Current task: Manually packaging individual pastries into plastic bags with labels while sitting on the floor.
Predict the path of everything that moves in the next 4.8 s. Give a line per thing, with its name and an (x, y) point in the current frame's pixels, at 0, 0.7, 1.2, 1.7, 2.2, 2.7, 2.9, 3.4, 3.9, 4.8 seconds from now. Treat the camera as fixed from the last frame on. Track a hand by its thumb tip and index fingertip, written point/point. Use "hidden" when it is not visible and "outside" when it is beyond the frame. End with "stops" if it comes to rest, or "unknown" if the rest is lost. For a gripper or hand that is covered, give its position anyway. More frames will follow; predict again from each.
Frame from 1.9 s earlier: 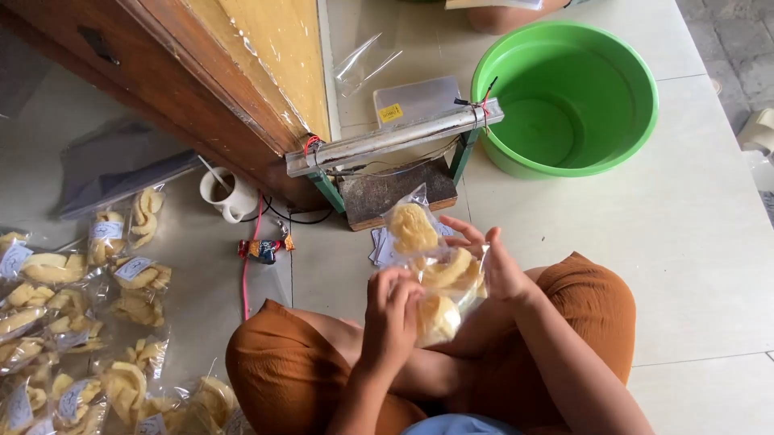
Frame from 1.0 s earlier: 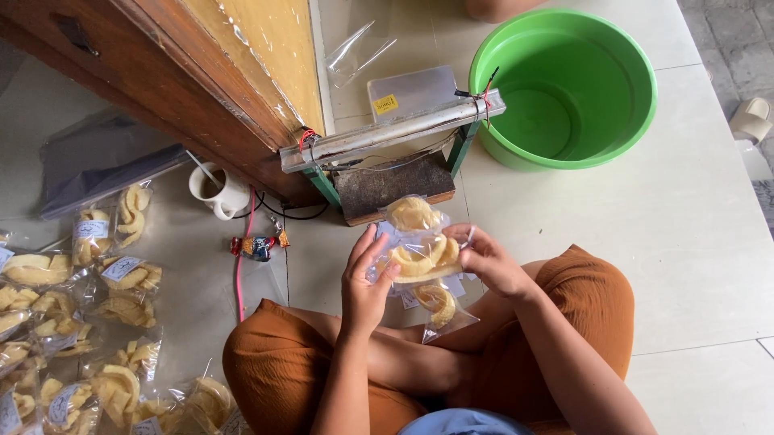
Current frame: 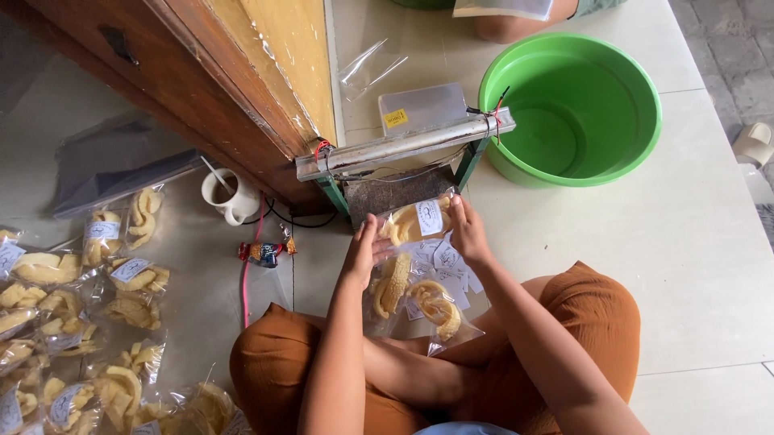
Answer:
clear labeled bag of pastries: (389, 285) (389, 285) (389, 285) (399, 248) (414, 245) (414, 244) (416, 240) (417, 242) (373, 260) hidden
clear labeled bag of pastries: (437, 311) (437, 311) (437, 311) (437, 311) (437, 311) (437, 311) (437, 311) (437, 311) (437, 311) (438, 266)
left hand: (371, 214)/(383, 221) (384, 222)/(382, 223) (152, 314)/(151, 265) (401, 291)/(373, 223) (393, 240)/(365, 211) (371, 227)/(382, 242) (378, 223)/(387, 237) (392, 236)/(389, 219) (359, 259)/(352, 232) (399, 266)/(381, 221)
right hand: (448, 195)/(432, 204) (458, 208)/(450, 196) (425, 249)/(422, 234) (433, 224)/(431, 224) (432, 229)/(434, 217) (467, 205)/(440, 219) (452, 209)/(442, 222) (460, 203)/(449, 221) (437, 224)/(432, 222) (433, 245)/(420, 243)

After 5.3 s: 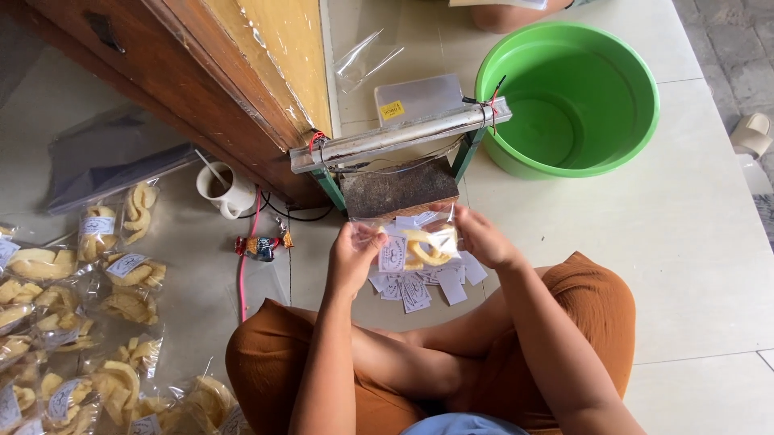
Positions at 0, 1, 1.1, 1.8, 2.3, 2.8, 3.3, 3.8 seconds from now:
clear labeled bag of pastries: (415, 245) (425, 238) (423, 241) (423, 230) (418, 235) hidden hidden hidden
clear bag of pastries: hidden (528, 103) (528, 103) (528, 103) (528, 103) (528, 103) (528, 103) (523, 119)
left hand: (388, 235)/(372, 231) (396, 235)/(391, 220) (401, 237)/(399, 229) (398, 249)/(387, 205) (384, 235)/(388, 215) (76, 382)/(75, 294) (171, 281)/(194, 247) (186, 254)/(211, 230)
right hand: (459, 208)/(431, 208) (468, 194)/(457, 210) (466, 196)/(453, 211) (470, 195)/(461, 210) (459, 197)/(454, 212) (499, 187)/(491, 182) (546, 100)/(542, 102) (535, 150)/(531, 142)

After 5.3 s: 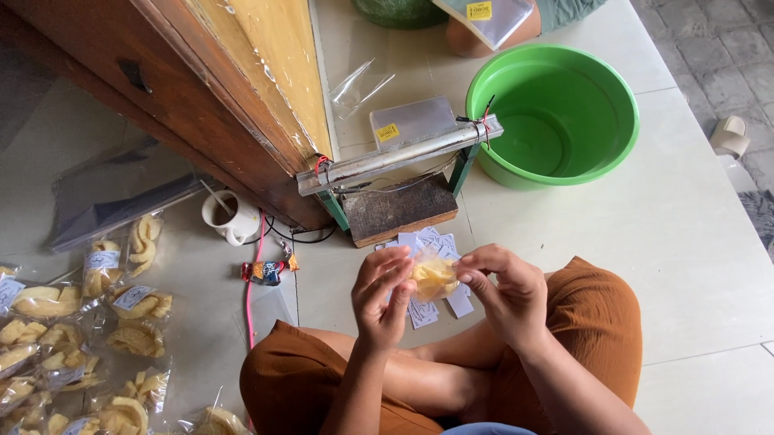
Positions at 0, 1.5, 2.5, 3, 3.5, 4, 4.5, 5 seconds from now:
clear bag of pastries: (433, 277) (400, 256) (413, 272) (413, 272) (420, 265) (449, 295) (440, 285) (436, 281)
small white paper label: hidden hidden (456, 227) (446, 251) (437, 264) (441, 304) (430, 303) (434, 294)
left hand: (407, 285)/(413, 259) (415, 272)/(392, 233) (428, 297)/(404, 243) (419, 299)/(402, 243) (424, 290)/(409, 238) (421, 301)/(418, 265) (390, 304)/(397, 309) (399, 279)/(418, 275)
right hand: (460, 273)/(461, 261) (442, 260)/(439, 256) (452, 235)/(450, 231) (460, 260)/(460, 265) (450, 269)/(446, 261) (468, 292)/(469, 280) (516, 293)/(503, 301) (485, 256)/(465, 259)

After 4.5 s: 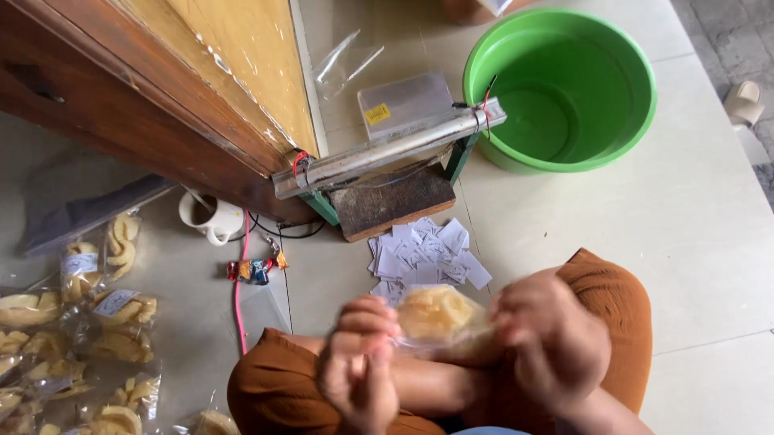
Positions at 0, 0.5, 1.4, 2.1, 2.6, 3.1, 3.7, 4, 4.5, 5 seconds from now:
clear bag of pastries: (435, 317) (431, 296) (402, 263) (390, 224) (390, 222) (389, 221) (361, 275) (422, 302) (407, 277) (423, 272)
small white paper label: (423, 342) (429, 312) (402, 263) (383, 214) (383, 211) (383, 211) (363, 291) (422, 297) (378, 264) (391, 283)
left hand: (378, 346)/(385, 348) (390, 296)/(411, 293) (364, 232)/(367, 230) (335, 189)/(338, 188) (335, 188)/(337, 186) (335, 191)/(335, 190) (304, 285)/(304, 291) (382, 310)/(337, 242) (350, 263)/(346, 250) (377, 271)/(371, 253)
right hand: (524, 331)/(507, 334) (486, 266)/(463, 270) (440, 222)/(445, 230) (413, 164)/(414, 168) (411, 161)/(413, 163) (412, 161)/(413, 165) (467, 205)/(458, 207) (467, 317)/(434, 250) (502, 283)/(445, 234) (457, 242)/(450, 247)

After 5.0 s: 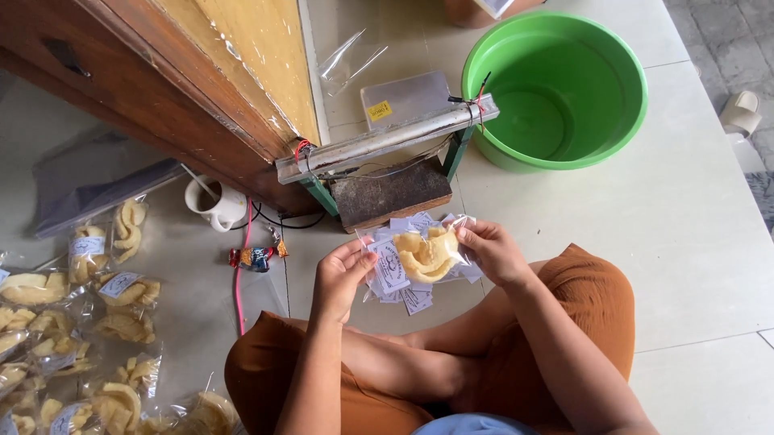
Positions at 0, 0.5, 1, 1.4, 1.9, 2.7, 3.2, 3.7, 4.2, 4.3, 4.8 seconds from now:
clear bag of pastries: (418, 256) (423, 245) (403, 247) (410, 251) (418, 255) (410, 233) (408, 239) (416, 239) (411, 236) (411, 234) (415, 245)
small white paper label: (388, 266) (383, 245) (365, 259) (375, 262) (382, 265) (373, 231) (373, 249) (380, 252) (377, 247) (377, 244) (384, 256)
left hand: (375, 254)/(370, 238) (352, 240)/(363, 244) (370, 258)/(364, 245) (386, 264)/(375, 236) (382, 259)/(377, 238) (361, 252)/(362, 224) (372, 251)/(355, 224) (381, 252)/(362, 227) (372, 259)/(375, 263) (375, 256)/(378, 265) (358, 240)/(356, 230)
right hand: (451, 227)/(445, 233) (463, 233)/(458, 225) (483, 221)/(470, 234) (459, 237)/(456, 215) (461, 236)/(461, 221) (452, 246)/(454, 249) (476, 228)/(470, 196) (460, 227)/(460, 214) (466, 228)/(460, 232) (469, 220)/(455, 215) (467, 228)/(475, 197)

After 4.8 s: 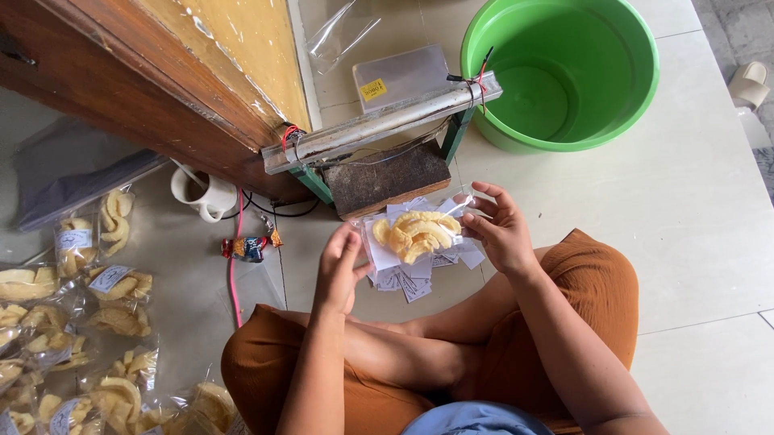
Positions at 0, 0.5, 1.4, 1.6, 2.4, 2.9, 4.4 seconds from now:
small white paper label: (380, 247) (370, 242) (366, 239) (375, 241) (375, 244) (377, 242) (374, 258)
left hand: (352, 232)/(350, 220) (379, 246)/(363, 220) (357, 235)/(335, 202) (354, 233)/(358, 211) (355, 232)/(363, 223) (330, 228)/(356, 213) (358, 232)/(368, 224)
right hand: (466, 216)/(475, 183) (462, 218)/(464, 194) (449, 223)/(449, 213) (456, 220)/(456, 214) (461, 213)/(454, 207) (472, 207)/(463, 202) (460, 212)/(457, 213)

